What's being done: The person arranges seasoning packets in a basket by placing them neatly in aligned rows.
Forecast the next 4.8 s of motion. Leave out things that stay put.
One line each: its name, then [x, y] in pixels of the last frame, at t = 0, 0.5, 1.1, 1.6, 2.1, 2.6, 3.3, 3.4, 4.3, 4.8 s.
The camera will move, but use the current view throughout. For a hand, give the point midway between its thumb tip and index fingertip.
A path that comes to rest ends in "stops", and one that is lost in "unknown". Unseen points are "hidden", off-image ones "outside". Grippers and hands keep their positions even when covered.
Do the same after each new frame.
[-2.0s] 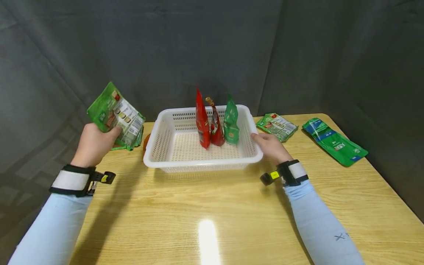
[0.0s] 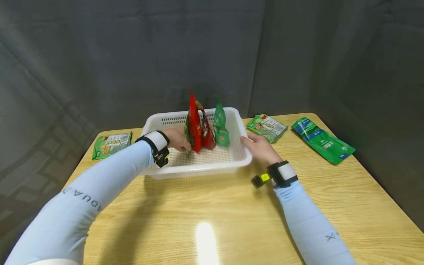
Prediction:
large green and blue pouch: [323, 141] [323, 141] [323, 141] [323, 141] [323, 141] [323, 141] [323, 141] [323, 141] [317, 142] [313, 143]
left hand: [194, 147] [190, 146] [193, 148] [192, 141] [166, 120] [142, 136] [149, 142] stops
right hand: [244, 135] [244, 136] [245, 135] [246, 135] [246, 136] [274, 131] [328, 130] [329, 131] unknown

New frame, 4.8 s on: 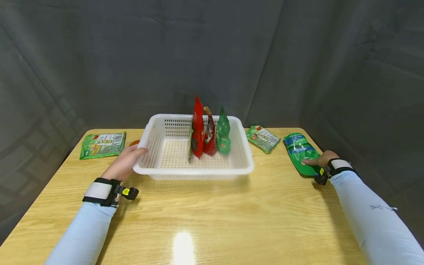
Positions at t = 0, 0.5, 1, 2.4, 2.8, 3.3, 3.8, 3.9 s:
large green and blue pouch: [303, 155] [307, 148] [312, 142] [296, 136] [294, 137] [303, 131] [303, 107] [296, 106]
right hand: [321, 160] [326, 145] [325, 129] [301, 139] [299, 142] [309, 137] [301, 113] [296, 111]

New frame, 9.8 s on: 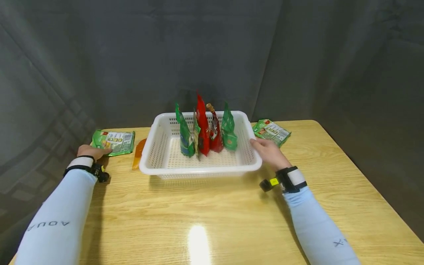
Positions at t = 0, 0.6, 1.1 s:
light green seasoning packet: [113, 142] [110, 125] [130, 106]
left hand: [98, 150] [104, 127] [123, 107]

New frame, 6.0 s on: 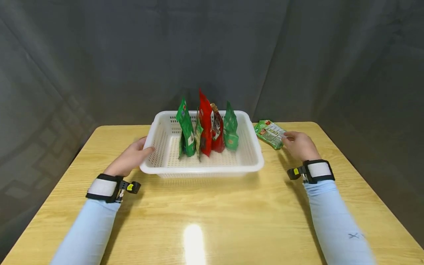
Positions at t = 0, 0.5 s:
right hand: [285, 136] [274, 138]

